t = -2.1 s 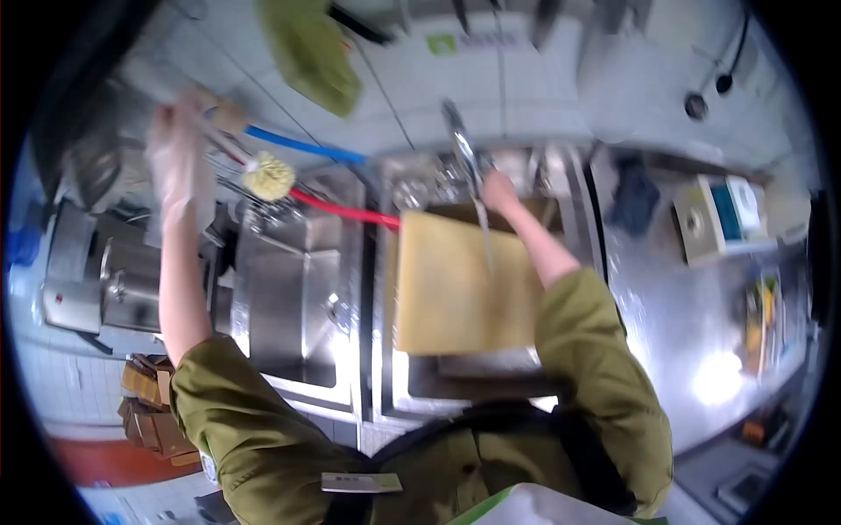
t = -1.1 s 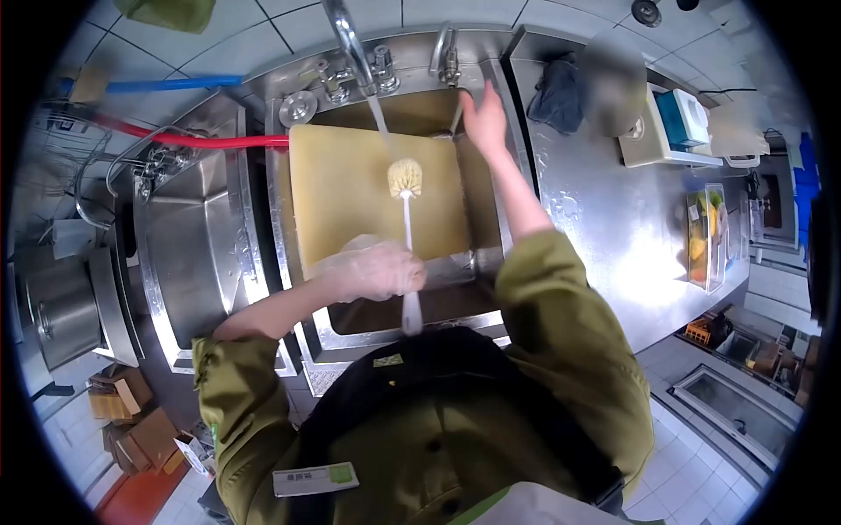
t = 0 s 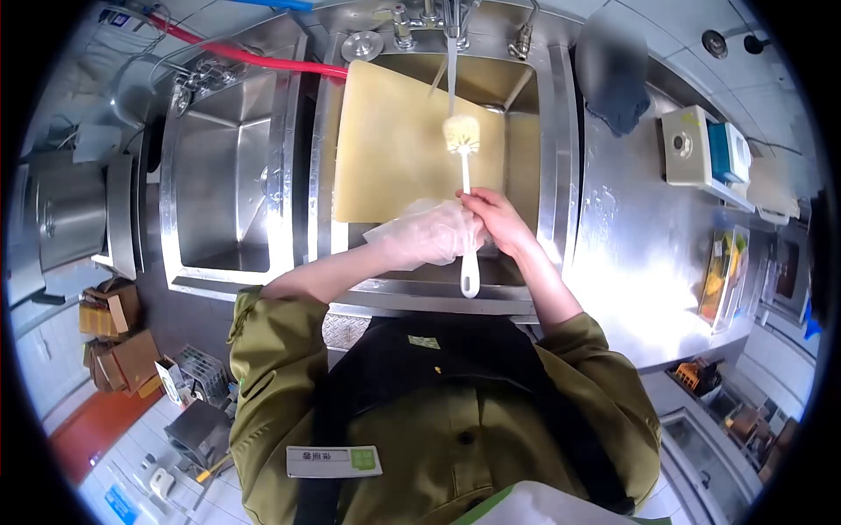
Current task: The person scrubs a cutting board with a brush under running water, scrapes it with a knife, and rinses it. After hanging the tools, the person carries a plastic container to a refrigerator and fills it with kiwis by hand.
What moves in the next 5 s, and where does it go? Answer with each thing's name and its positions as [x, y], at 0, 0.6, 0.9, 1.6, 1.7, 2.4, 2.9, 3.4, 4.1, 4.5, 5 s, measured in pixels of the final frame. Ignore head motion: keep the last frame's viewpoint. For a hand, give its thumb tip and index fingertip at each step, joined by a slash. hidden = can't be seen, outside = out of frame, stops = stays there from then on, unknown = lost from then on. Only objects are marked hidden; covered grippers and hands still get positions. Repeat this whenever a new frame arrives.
yellow cutting board: [414, 151] [411, 146] [417, 140] [422, 145] [417, 145] [416, 148] [423, 142] [408, 128] [359, 146] [376, 131] [370, 141]
white-handled scrub brush: [465, 194] [476, 156] [499, 162] [452, 179] [499, 172] [392, 107] [426, 136] [447, 142] [486, 145] [506, 108] [456, 151]
left hand: [476, 237]/[475, 233] [354, 145]/[349, 144] [358, 146]/[348, 149] [355, 147]/[344, 144] [353, 147]/[342, 145] [364, 147]/[364, 144] [382, 138]/[375, 130] [347, 140]/[345, 130] [245, 141]/[253, 152] [264, 134]/[277, 150] [262, 145]/[275, 156]
right hand: [466, 195]/[458, 199] [458, 149]/[457, 149] [480, 155]/[475, 155] [464, 182]/[474, 170] [490, 174]/[498, 164] [403, 128]/[400, 101] [423, 147]/[430, 121] [449, 149]/[450, 140] [476, 142]/[481, 154] [506, 110]/[513, 104] [457, 171]/[460, 141]

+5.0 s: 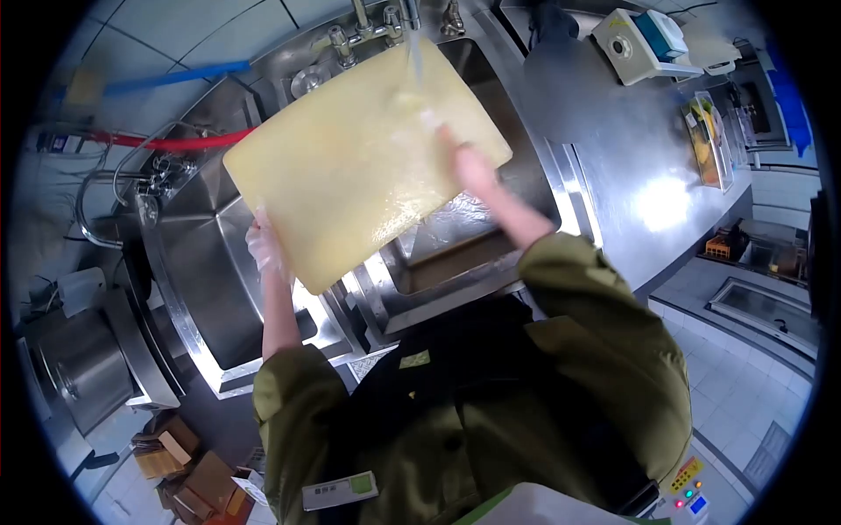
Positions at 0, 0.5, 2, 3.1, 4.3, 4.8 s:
yellow cutting board: [365, 160] [364, 165] [363, 169] [349, 191] [341, 204] [334, 190]
white-handled scrub brush: [444, 138] [450, 143] [431, 130] [377, 198] [425, 249] [406, 170]
right hand: [453, 156]/[444, 127] [453, 167]/[447, 143] [438, 150]/[432, 125] [392, 223]/[379, 198] [451, 266]/[426, 244] [420, 188]/[401, 164]

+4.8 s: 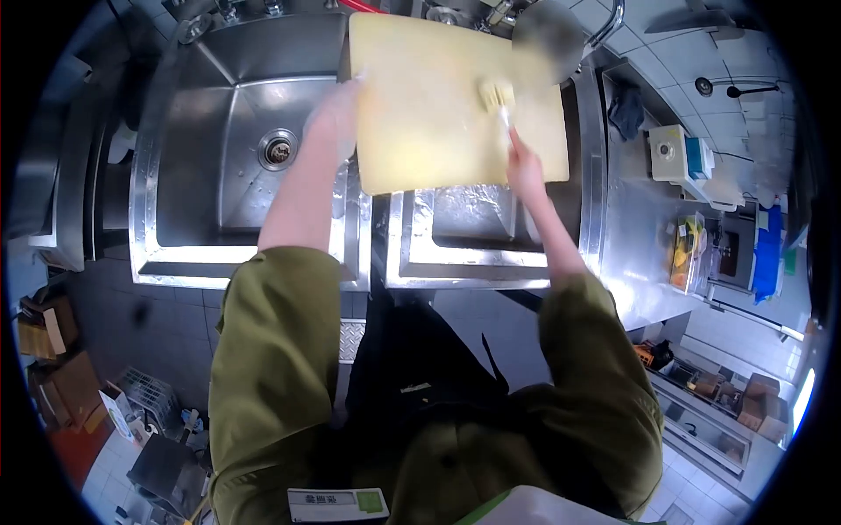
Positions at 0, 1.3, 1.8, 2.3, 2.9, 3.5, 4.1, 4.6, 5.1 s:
yellow cutting board: [457, 105] [451, 105] [456, 114] [476, 116] [481, 110] [478, 106] [593, 148] [604, 166] [548, 150]
white-handled scrub brush: [511, 134] [402, 132] [457, 239] [537, 202] [454, 149] [567, 122] [678, 170] [650, 137] [510, 142]
left hand: [365, 78]/[377, 90] [353, 100]/[359, 88] [374, 94]/[379, 92] [387, 78]/[383, 89] [381, 73]/[373, 90] [341, 62]/[328, 83] [487, 100]/[471, 104] [580, 152]/[571, 170] [519, 102]/[519, 119]
right hand: [513, 155]/[509, 127] [414, 168]/[408, 126] [467, 268]/[468, 231] [529, 222]/[538, 193] [468, 178]/[463, 140] [565, 128]/[558, 134] [668, 179]/[662, 179] [633, 156]/[636, 160] [524, 158]/[521, 140]

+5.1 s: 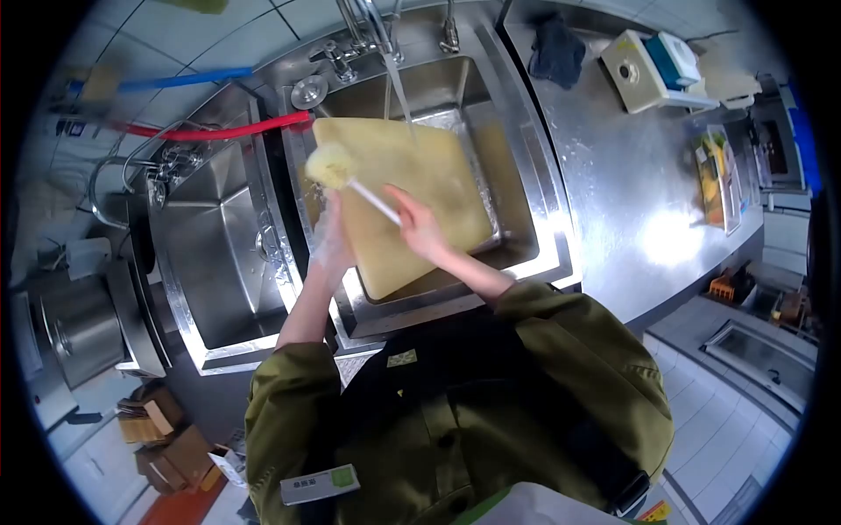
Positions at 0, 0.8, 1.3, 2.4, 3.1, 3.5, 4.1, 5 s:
yellow cutting board: [401, 197] [400, 141] [396, 161] [345, 187] [342, 161] [350, 170] [335, 186] [360, 175]
white-handled scrub brush: [374, 201] [431, 152] [421, 141] [459, 164] [463, 121] [317, 229] [440, 162] [374, 255]
left hand: [327, 188]/[364, 181] [357, 141]/[349, 149] [350, 165]/[340, 164] [252, 205]/[266, 197] [241, 197]/[259, 195] [244, 203]/[263, 212] stops
right hand: [397, 208]/[388, 190] [419, 168]/[422, 151] [415, 152]/[411, 138] [449, 158]/[448, 162] [466, 136]/[468, 117] [354, 250]/[335, 218] [439, 178]/[433, 160] [395, 279]/[383, 249]

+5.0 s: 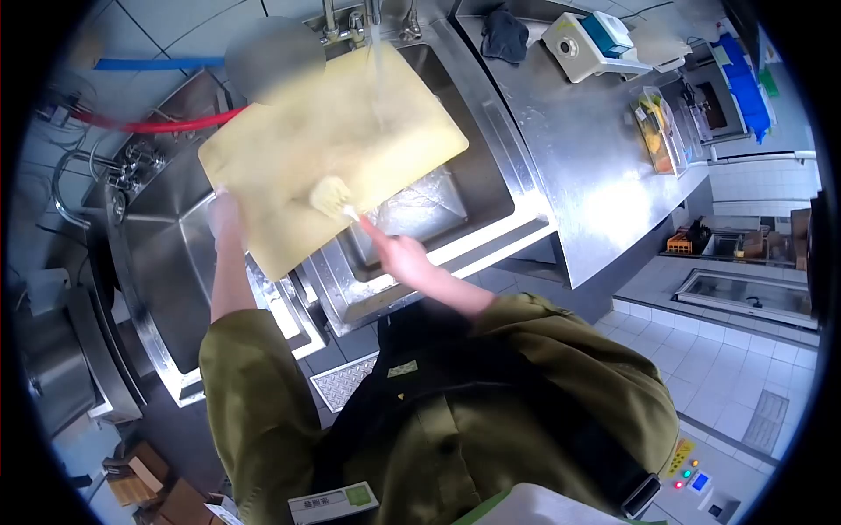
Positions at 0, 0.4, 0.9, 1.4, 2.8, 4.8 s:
yellow cutting board: [334, 155] [331, 151] [329, 184] [385, 104] [371, 165] [300, 201]
white-handled scrub brush: [361, 223] [434, 93] [406, 183] [440, 110] hidden outside
left hand: [222, 188]/[236, 198] [221, 182]/[226, 193] [309, 139]/[302, 149] [379, 64]/[367, 73] [328, 139]/[322, 159] [231, 230]/[232, 233]
right hand: [385, 246]/[370, 215] [437, 97]/[438, 98] [396, 159]/[390, 166] [442, 105]/[442, 108] unknown

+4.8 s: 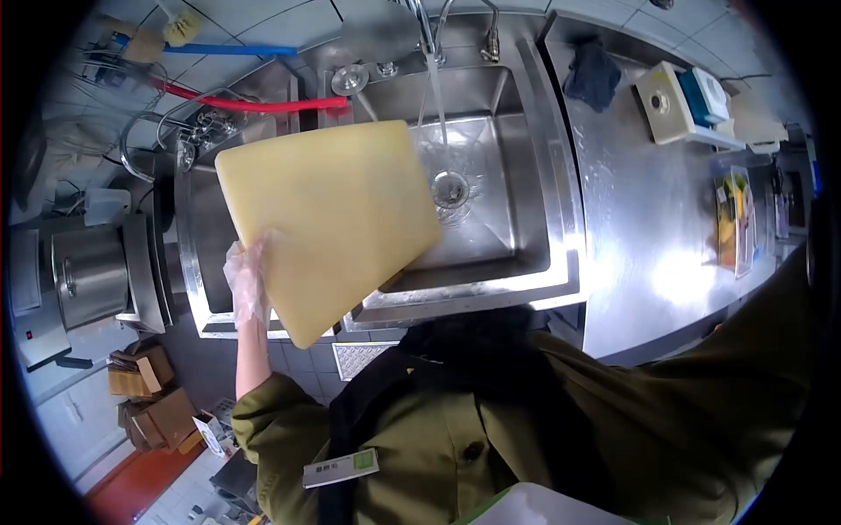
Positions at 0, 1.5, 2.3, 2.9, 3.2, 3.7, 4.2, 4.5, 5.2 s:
yellow cutting board: [328, 220] [335, 224] [339, 221] [339, 222] [338, 221] [342, 220] [350, 223] stops
large chef's knife: hidden [399, 150] [388, 125] [412, 166] [420, 173] [422, 192] [415, 179] [412, 154] [432, 189]
left hand: [261, 235]/[264, 236] [246, 270]/[256, 287] [249, 271]/[253, 282] [243, 262]/[249, 279] [245, 262]/[248, 279] [248, 264]/[252, 279] [251, 275]/[254, 281] [249, 264]/[256, 279] [256, 268]/[260, 280]

